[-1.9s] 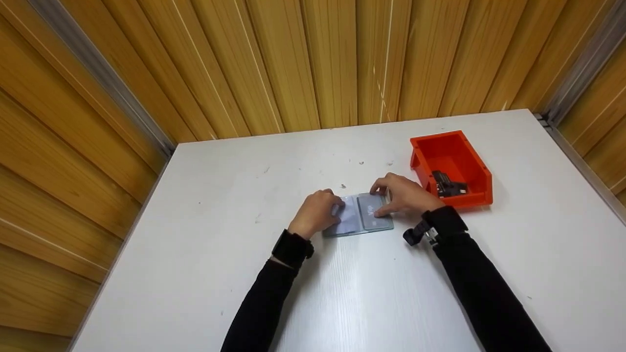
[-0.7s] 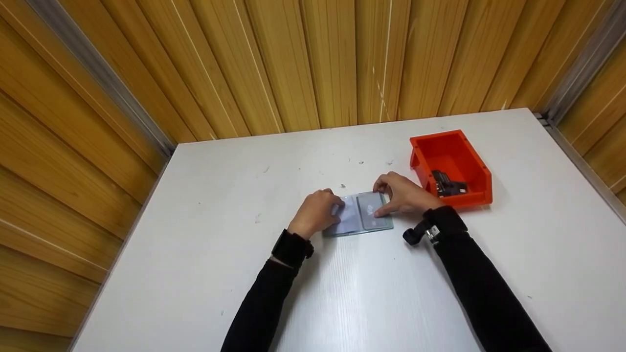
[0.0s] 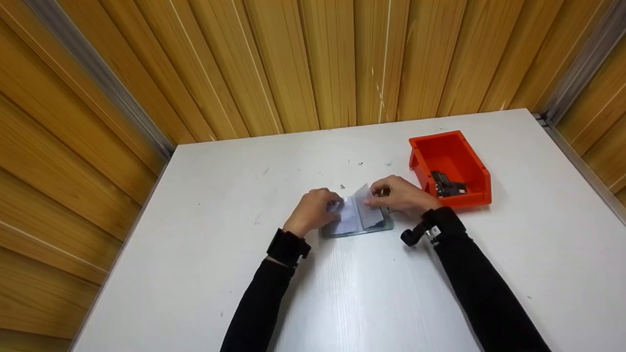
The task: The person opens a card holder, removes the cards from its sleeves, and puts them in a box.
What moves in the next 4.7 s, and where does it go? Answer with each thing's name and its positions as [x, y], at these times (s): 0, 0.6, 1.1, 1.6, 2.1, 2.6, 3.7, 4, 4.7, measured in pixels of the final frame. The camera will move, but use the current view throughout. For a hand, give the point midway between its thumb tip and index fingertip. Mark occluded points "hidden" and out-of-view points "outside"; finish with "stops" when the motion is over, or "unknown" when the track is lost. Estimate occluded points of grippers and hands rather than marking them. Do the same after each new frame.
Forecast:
black VIP card: hidden [368, 215] [369, 214] [369, 214] [368, 213] [364, 213] [336, 189] [336, 188] [342, 192]
left hand: [345, 212] [352, 211] [365, 212] [363, 207] [365, 212] [360, 215] [330, 194] [331, 192] [337, 196]
right hand: [373, 208] [364, 218] [380, 215] [380, 215] [379, 215] [380, 215] [380, 214] [379, 215] [364, 176]

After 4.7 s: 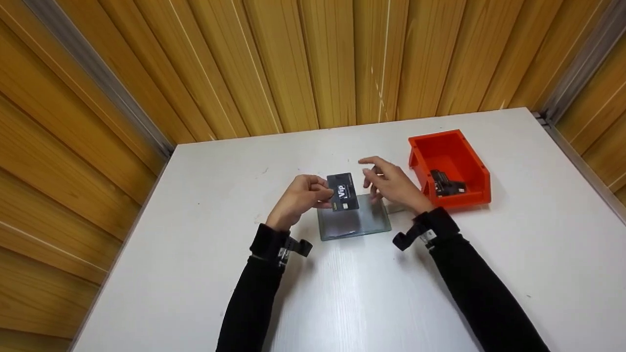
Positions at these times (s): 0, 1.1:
black VIP card: [342, 192] [377, 179]
left hand: [337, 195] [347, 207]
right hand: [364, 175] [384, 164]

